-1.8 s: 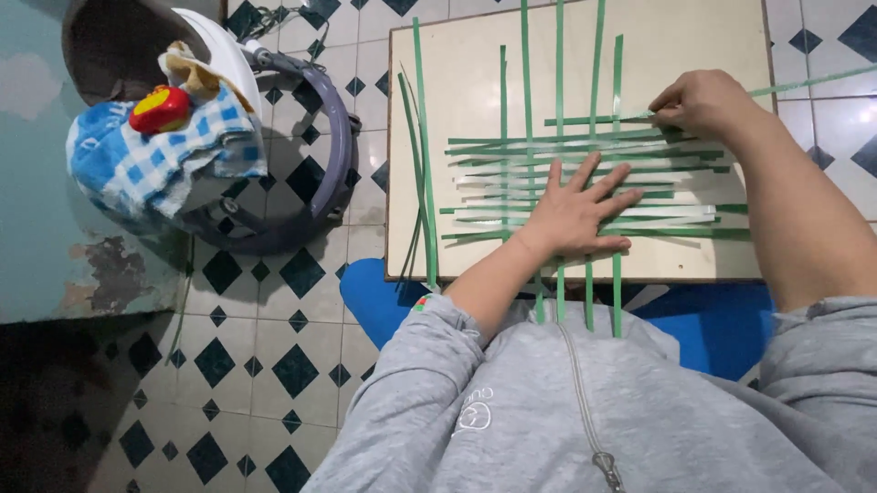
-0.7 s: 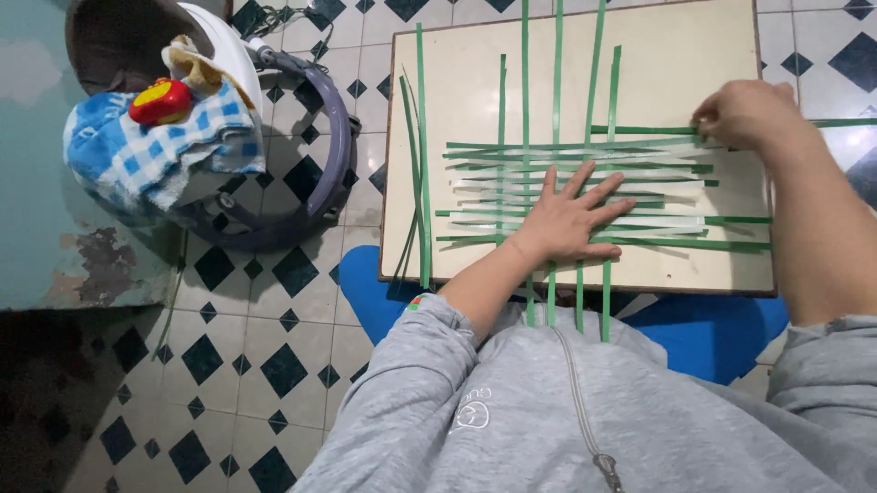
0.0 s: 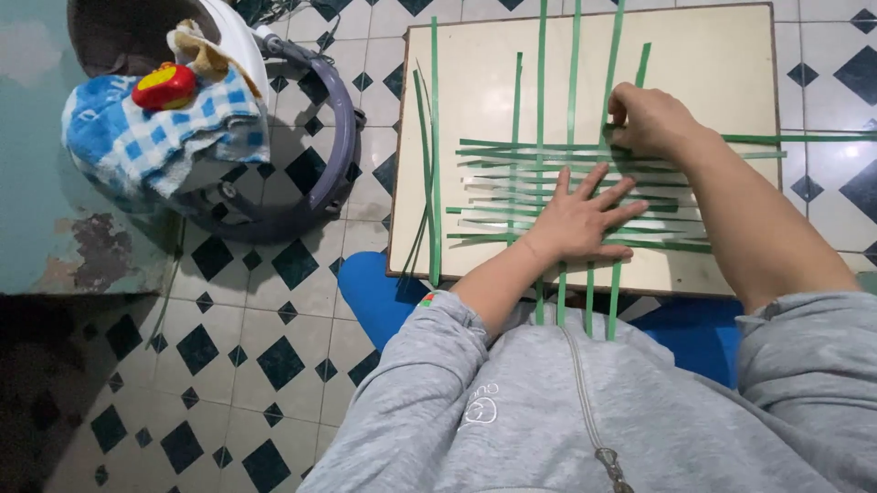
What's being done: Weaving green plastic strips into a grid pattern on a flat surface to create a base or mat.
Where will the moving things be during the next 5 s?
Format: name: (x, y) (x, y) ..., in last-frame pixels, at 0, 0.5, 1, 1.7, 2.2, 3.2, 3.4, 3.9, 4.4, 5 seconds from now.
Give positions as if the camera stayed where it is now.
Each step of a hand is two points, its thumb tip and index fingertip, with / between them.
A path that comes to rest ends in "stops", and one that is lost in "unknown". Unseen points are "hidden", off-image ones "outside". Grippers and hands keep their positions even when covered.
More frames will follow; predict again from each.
green plastic strip: (740, 138) (713, 122) (725, 133) (692, 133) (745, 120) (722, 106) (722, 122) (712, 131) (704, 103) (717, 141)
left hand: (633, 255)/(647, 202) (633, 254)/(646, 202) (631, 257)/(646, 204) (631, 257)/(645, 201) (614, 199)/(587, 138) (608, 195)/(592, 145) (606, 195)/(592, 147) (607, 194)/(590, 150) (607, 197)/(582, 168) (604, 198)/(584, 162)
right hand: (615, 137)/(615, 118) (584, 136)/(581, 140) (674, 112)/(674, 102) (699, 139)/(696, 140) (622, 133)/(619, 124) (608, 135)/(611, 133) (608, 129)/(610, 126) (580, 116)/(572, 112) (580, 128)/(582, 129) (579, 127)/(573, 114)

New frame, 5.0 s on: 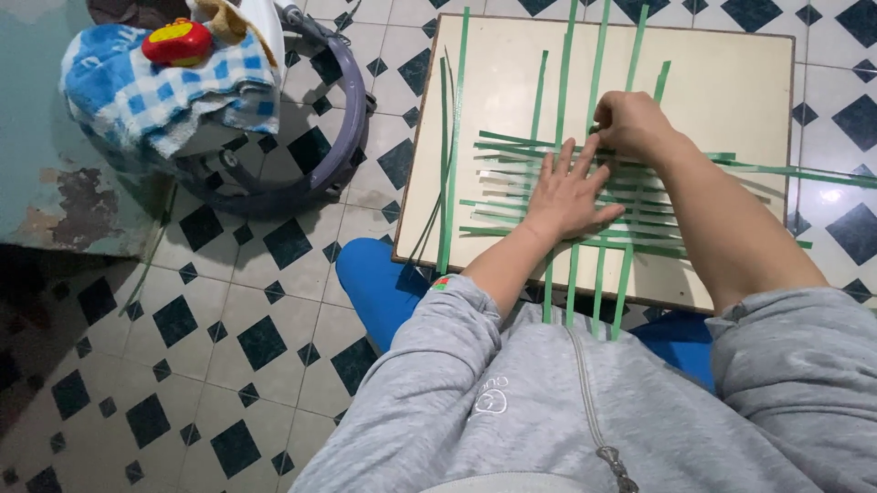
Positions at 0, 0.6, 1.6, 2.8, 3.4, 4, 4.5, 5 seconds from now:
green plastic strip: (740, 164) (738, 159) (726, 171) (750, 49) (700, 139) (671, 123) (684, 101) (789, 132)
left hand: (624, 208)/(606, 171) (627, 205)/(605, 149) stops
right hand: (604, 137)/(599, 123) (606, 139)/(600, 135) (605, 107)/(607, 92) (680, 85)/(665, 73) (681, 132)/(689, 104) (680, 131)/(673, 134) (675, 116)/(680, 106) (683, 115)/(677, 117)

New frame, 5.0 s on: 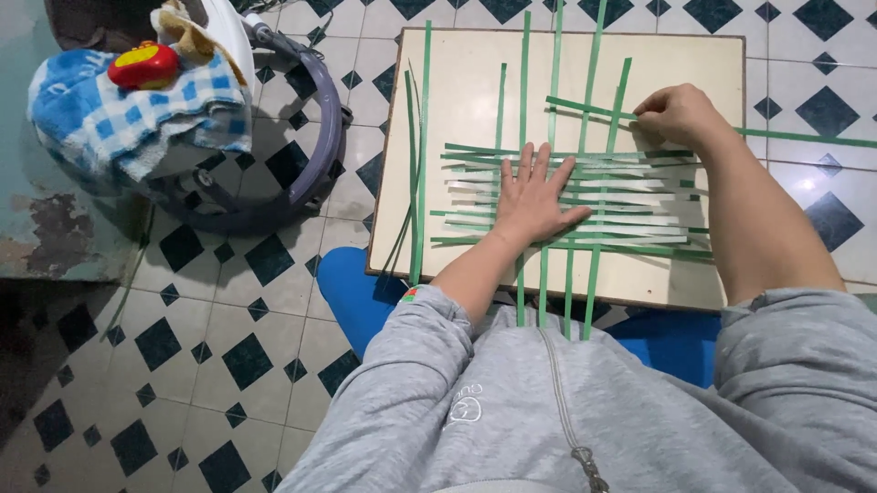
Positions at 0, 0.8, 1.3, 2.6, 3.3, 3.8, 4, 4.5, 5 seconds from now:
green plastic strip: (737, 131) (729, 118) (719, 134) (645, 129) (669, 129) (601, 126) (630, 122) (523, 83) (522, 71)
right hand: (639, 119)/(635, 120) (660, 98)/(641, 102) (625, 128)/(621, 123) (651, 137)/(645, 126) (699, 135)/(692, 131) (593, 117)/(592, 112) (506, 133)/(497, 132) (533, 84)/(530, 84) (531, 77)/(527, 73)

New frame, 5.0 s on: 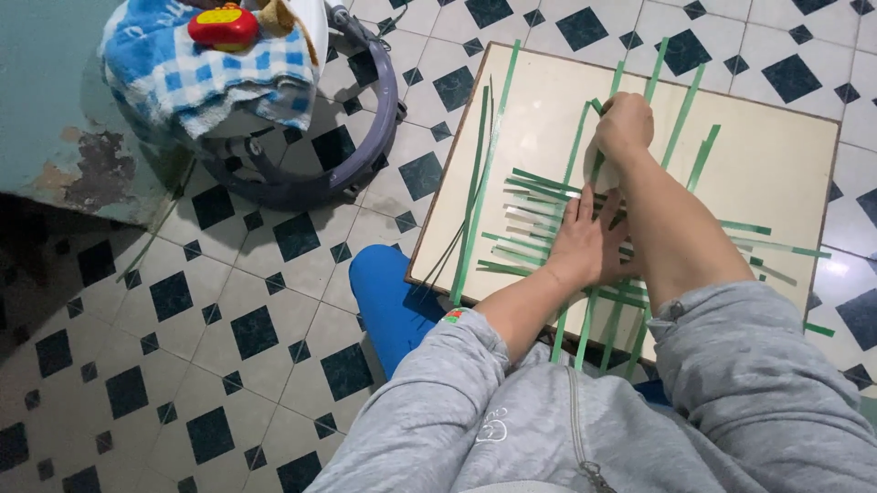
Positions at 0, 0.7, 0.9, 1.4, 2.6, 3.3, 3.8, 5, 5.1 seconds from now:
green plastic strip: (600, 111) (668, 176) (651, 182) (710, 220) (685, 221) (674, 220) (681, 221) (680, 229) (674, 226)
woven green and white strip mat: (606, 240) (606, 240) (606, 240) (606, 240) (611, 250) (607, 249) (609, 250) (616, 256) (614, 255)
left hand: (643, 263)/(632, 215) (656, 270)/(645, 216) (656, 268)/(643, 214) (654, 271)/(639, 217) (577, 264)/(588, 185) (521, 287)/(583, 211) (531, 289)/(600, 220) (548, 276)/(595, 190) (544, 277)/(597, 195)
right hand: (609, 119)/(605, 114) (677, 177)/(670, 168) (651, 182)/(644, 178) (634, 193)/(625, 188) (662, 296)/(674, 214) (668, 320)/(674, 222) (649, 324)/(655, 222) (656, 311)/(670, 216) (653, 313)/(658, 219)

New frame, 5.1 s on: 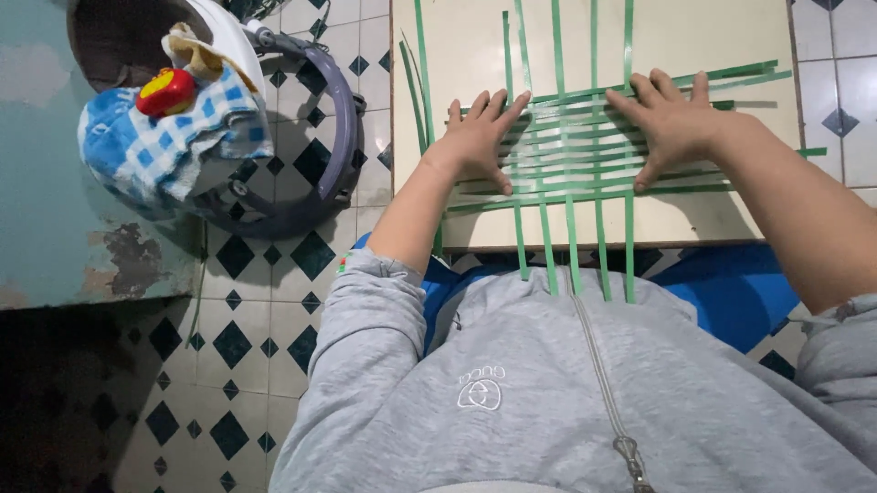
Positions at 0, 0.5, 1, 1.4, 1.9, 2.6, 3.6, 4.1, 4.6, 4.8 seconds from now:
left hand: (510, 195)/(528, 94) (509, 196)/(524, 96) (511, 195)/(526, 97) (518, 195)/(525, 100) (507, 211)/(514, 142) (513, 225)/(529, 127) (510, 219)/(517, 122) (510, 219)/(528, 119) (511, 189)/(505, 103) (512, 190)/(505, 102)
right hand: (635, 190)/(606, 93) (644, 206)/(600, 105) (635, 204)/(596, 103) (629, 211)/(613, 128) (632, 212)/(633, 155) (552, 145)/(542, 119) (526, 172)/(516, 86) (642, 121)/(640, 48) (645, 161)/(628, 79) (637, 165)/(618, 82)

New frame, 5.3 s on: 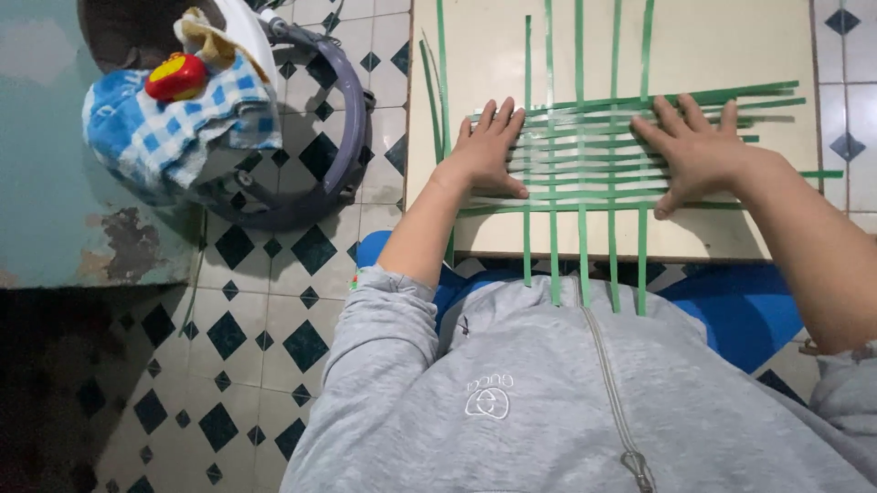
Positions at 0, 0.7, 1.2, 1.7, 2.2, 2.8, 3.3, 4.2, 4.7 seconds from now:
green plastic strip: (436, 130) (433, 133) (436, 121) (433, 131) (491, 78) (816, 75) (777, 57) (765, 22) (735, 69)
left hand: (525, 197)/(522, 108) (430, 140)/(426, 139) (417, 141)/(420, 123) (419, 146)/(420, 122) (489, 107)/(497, 80) (641, 153)/(619, 98) (641, 150)/(613, 102) (634, 150)/(608, 102) (633, 153)/(609, 103)
right hand: (657, 218)/(631, 117) (660, 189)/(659, 129) (659, 217)/(655, 166) (645, 216)/(639, 173) (611, 194)/(607, 148) (811, 86)/(789, 67) (784, 56)/(779, 54) (786, 26)/(768, 31) (716, 72)/(704, 72)

